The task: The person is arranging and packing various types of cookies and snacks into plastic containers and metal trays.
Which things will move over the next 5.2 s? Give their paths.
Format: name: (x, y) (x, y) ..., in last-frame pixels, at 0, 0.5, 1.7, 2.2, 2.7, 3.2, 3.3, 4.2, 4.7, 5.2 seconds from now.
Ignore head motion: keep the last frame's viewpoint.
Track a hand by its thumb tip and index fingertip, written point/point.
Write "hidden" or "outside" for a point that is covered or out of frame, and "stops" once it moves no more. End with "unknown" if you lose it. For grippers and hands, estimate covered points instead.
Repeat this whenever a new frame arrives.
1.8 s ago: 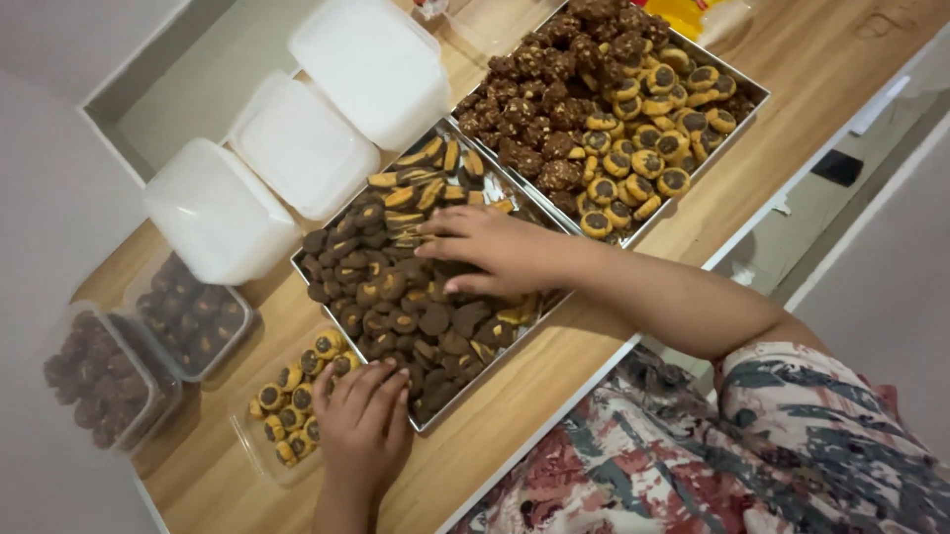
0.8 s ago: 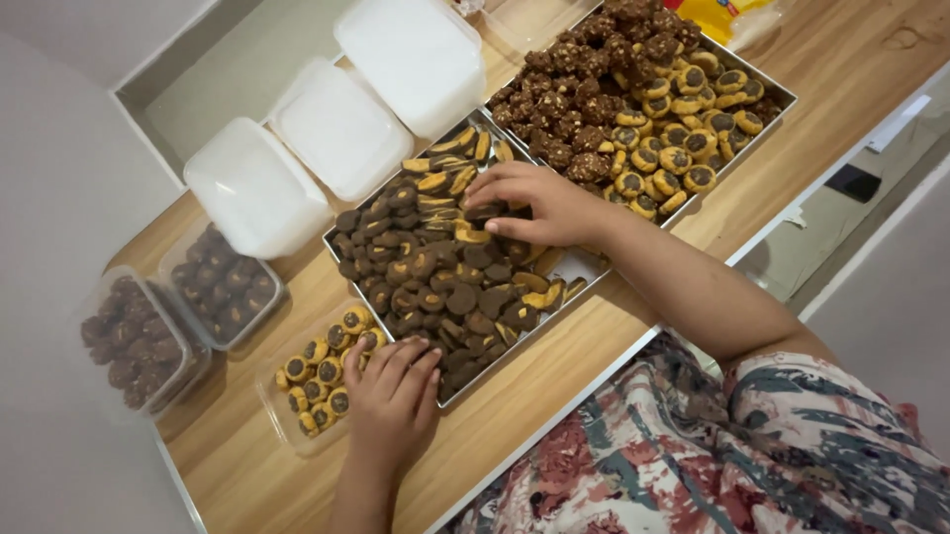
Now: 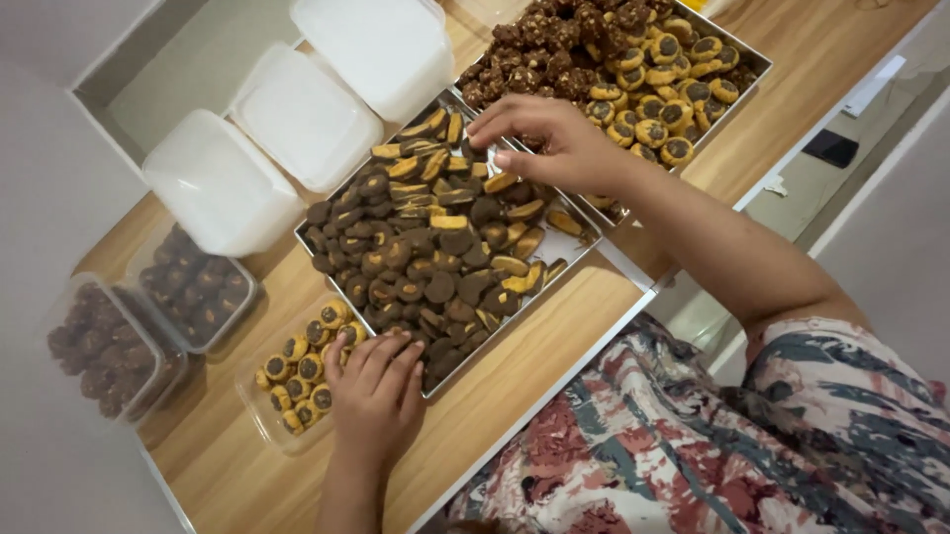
round yellow cookie with chocolate center: hidden hidden hidden hidden hidden hidden hidden (596, 89) (575, 70) (554, 77)
right hand: (491, 161)/(469, 149) (499, 162)/(476, 150) (526, 128)/(505, 125) (561, 75)/(564, 76) (579, 92)/(591, 89) (585, 93)/(606, 99) (584, 93)/(605, 98) (585, 98)/(601, 76) (565, 90)/(574, 39) (550, 100)/(557, 45)

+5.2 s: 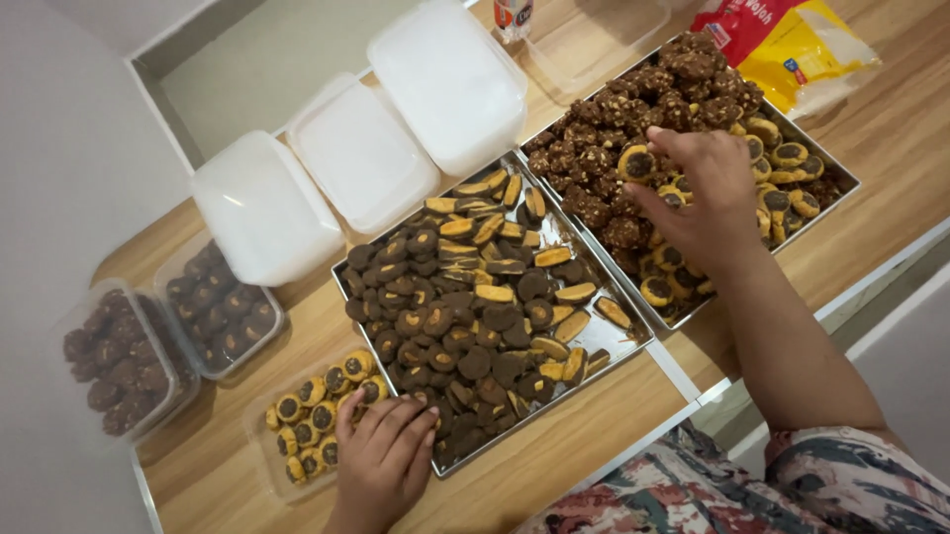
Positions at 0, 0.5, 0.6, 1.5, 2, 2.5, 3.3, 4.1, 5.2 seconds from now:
round yellow cookie with chocolate center: (638, 163) (696, 145) (685, 158) (671, 181) (671, 182) (665, 194) (579, 222) (337, 366) (306, 424)
left hand: (429, 429)/(436, 416) (425, 427)/(433, 413) (425, 427)/(433, 413) (425, 426)/(431, 412) (426, 427)/(433, 413) (424, 427)/(432, 414) (206, 444)/(223, 427) (205, 412)/(225, 403) (213, 403)/(233, 399)
right hand: (628, 183)/(651, 135) (691, 148)/(702, 128) (677, 162)/(689, 147) (670, 203)/(681, 193) (669, 207)/(676, 187) (664, 206)/(665, 187) (593, 219)/(578, 195) (349, 367)/(338, 351) (309, 420)/(301, 408)

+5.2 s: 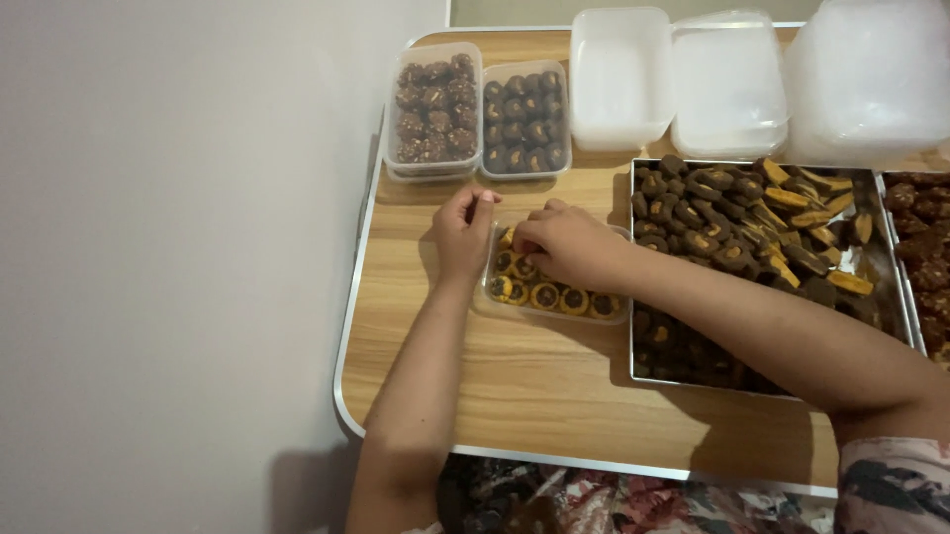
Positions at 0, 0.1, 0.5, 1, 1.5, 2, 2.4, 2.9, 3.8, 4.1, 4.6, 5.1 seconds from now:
left hand: (487, 193)/(500, 201) (487, 192)/(499, 201) (486, 192)/(499, 200) (487, 191)/(500, 199) (488, 191)/(500, 199) (488, 192)/(500, 200) (488, 191)/(500, 201) (489, 191)/(501, 200) (480, 194)/(492, 201) (473, 197)/(486, 203) (464, 206)/(476, 208) (450, 207)/(460, 210)
right hand: (531, 261)/(526, 249) (530, 263)/(525, 248) (531, 280)/(524, 254) (526, 271)/(530, 243) (539, 276)/(530, 243) (527, 276)/(528, 244) (517, 285)/(521, 258) (542, 236)/(538, 220) (810, 235)/(788, 215) (934, 241)/(904, 226) outside outside

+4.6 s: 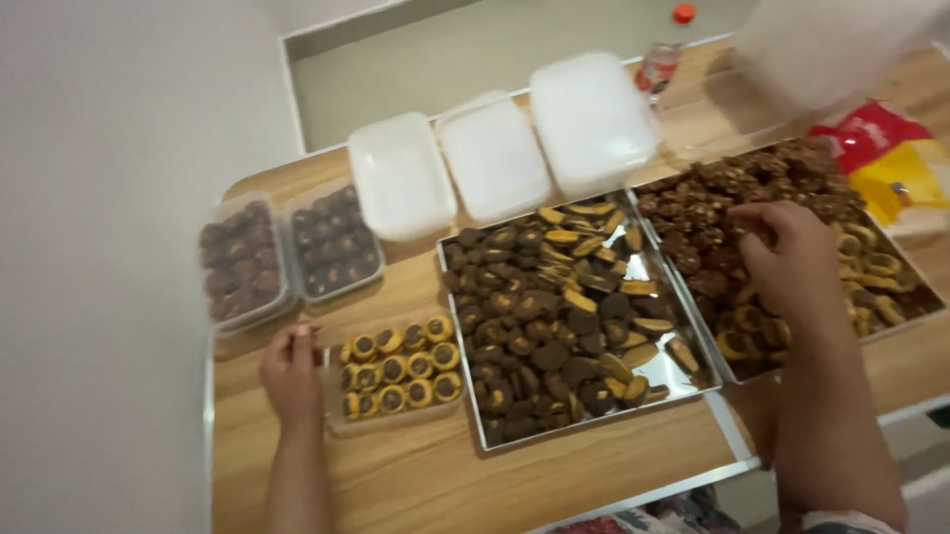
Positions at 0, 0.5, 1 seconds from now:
right hand: (751, 238)/(732, 214) (818, 230)/(806, 213) (844, 233)/(831, 225)

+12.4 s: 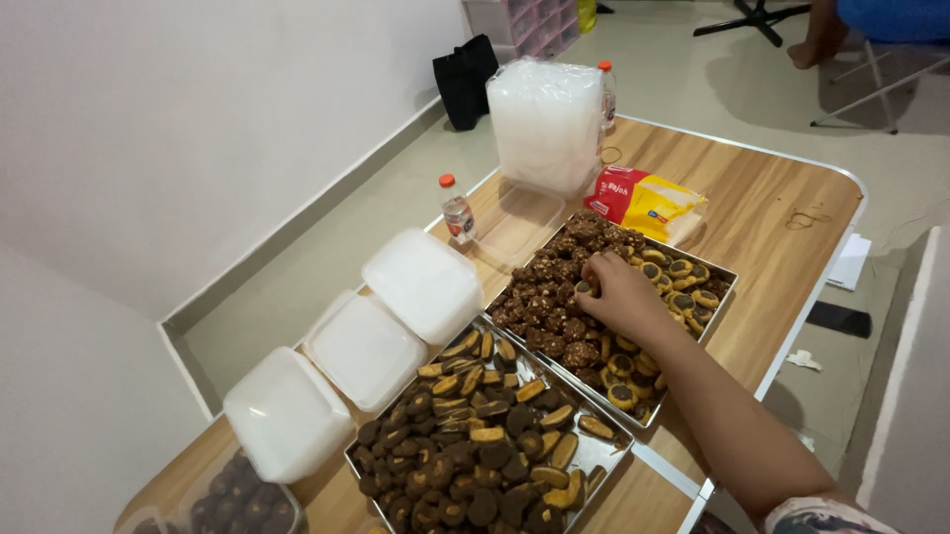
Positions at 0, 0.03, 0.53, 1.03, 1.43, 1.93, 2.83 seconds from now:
round yellow cookie with chocolate center: (585, 288) (585, 288) (582, 283) (572, 269) (554, 279) (511, 302) (423, 399)
right hand: (578, 299)/(585, 281) (578, 298)/(584, 282) (575, 295)/(583, 275) (567, 283)/(574, 252) (546, 289)/(563, 267) (515, 337)/(531, 262) (437, 416)/(425, 381)

